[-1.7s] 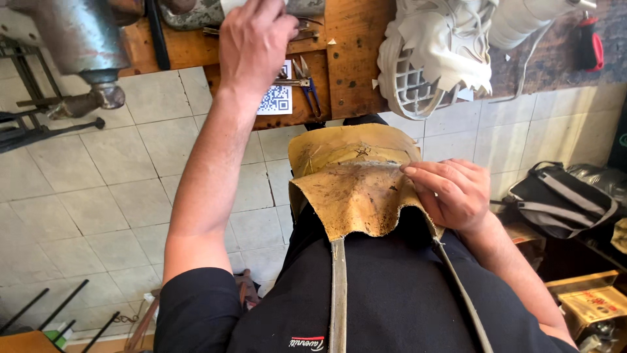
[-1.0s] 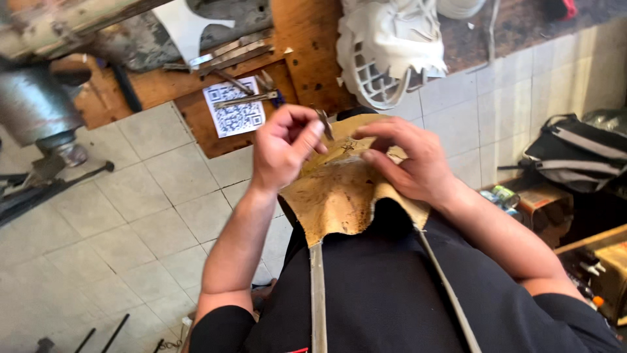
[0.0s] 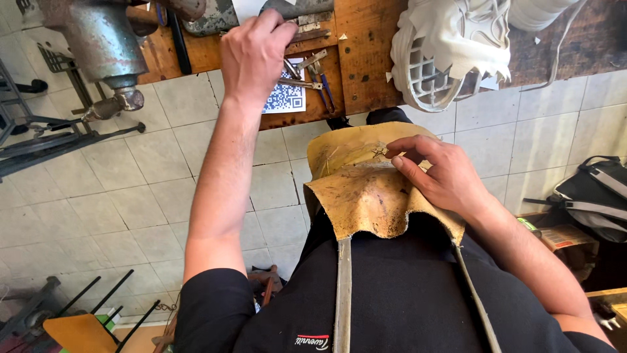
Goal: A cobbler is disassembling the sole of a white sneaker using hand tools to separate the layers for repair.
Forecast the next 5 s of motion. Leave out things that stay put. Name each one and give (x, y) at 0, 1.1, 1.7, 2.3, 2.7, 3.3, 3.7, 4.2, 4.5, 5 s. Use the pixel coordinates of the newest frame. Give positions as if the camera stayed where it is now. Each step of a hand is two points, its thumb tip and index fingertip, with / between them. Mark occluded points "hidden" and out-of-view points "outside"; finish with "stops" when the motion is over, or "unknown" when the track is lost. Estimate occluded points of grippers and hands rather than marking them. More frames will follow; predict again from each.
white sneaker with loose sole: (537, 14) (537, 14) (537, 14) (537, 14) outside outside outside outside outside outside
long flat metal blade: (302, 36) (315, 50) (315, 50) hidden hidden hidden hidden hidden hidden hidden
left hand: (288, 23)/(288, 24) (286, 25)/(291, 27) (467, 167)/(470, 169) outside outside (626, 107)/(609, 94) (615, 24)/outside outside outside outside
right hand: (396, 160)/(391, 151) (390, 160)/(385, 152) (465, 168)/(446, 132) (626, 53)/outside outside outside outside outside outside outside

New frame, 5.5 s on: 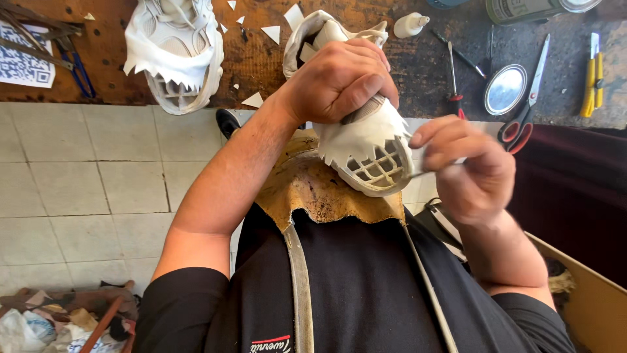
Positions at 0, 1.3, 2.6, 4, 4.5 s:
white sneaker with loose sole: (353, 123) (342, 128) (362, 135) (337, 86) (356, 85)
left hand: (378, 77)/(392, 105) (367, 66)/(379, 103) (375, 65)/(395, 95) (302, 114)/(277, 97) (345, 103)/(311, 47)
right hand: (444, 166)/(434, 168) (363, 148)/(360, 140) (407, 222)/(424, 138) (391, 184)/(409, 93) (391, 181)/(409, 93)

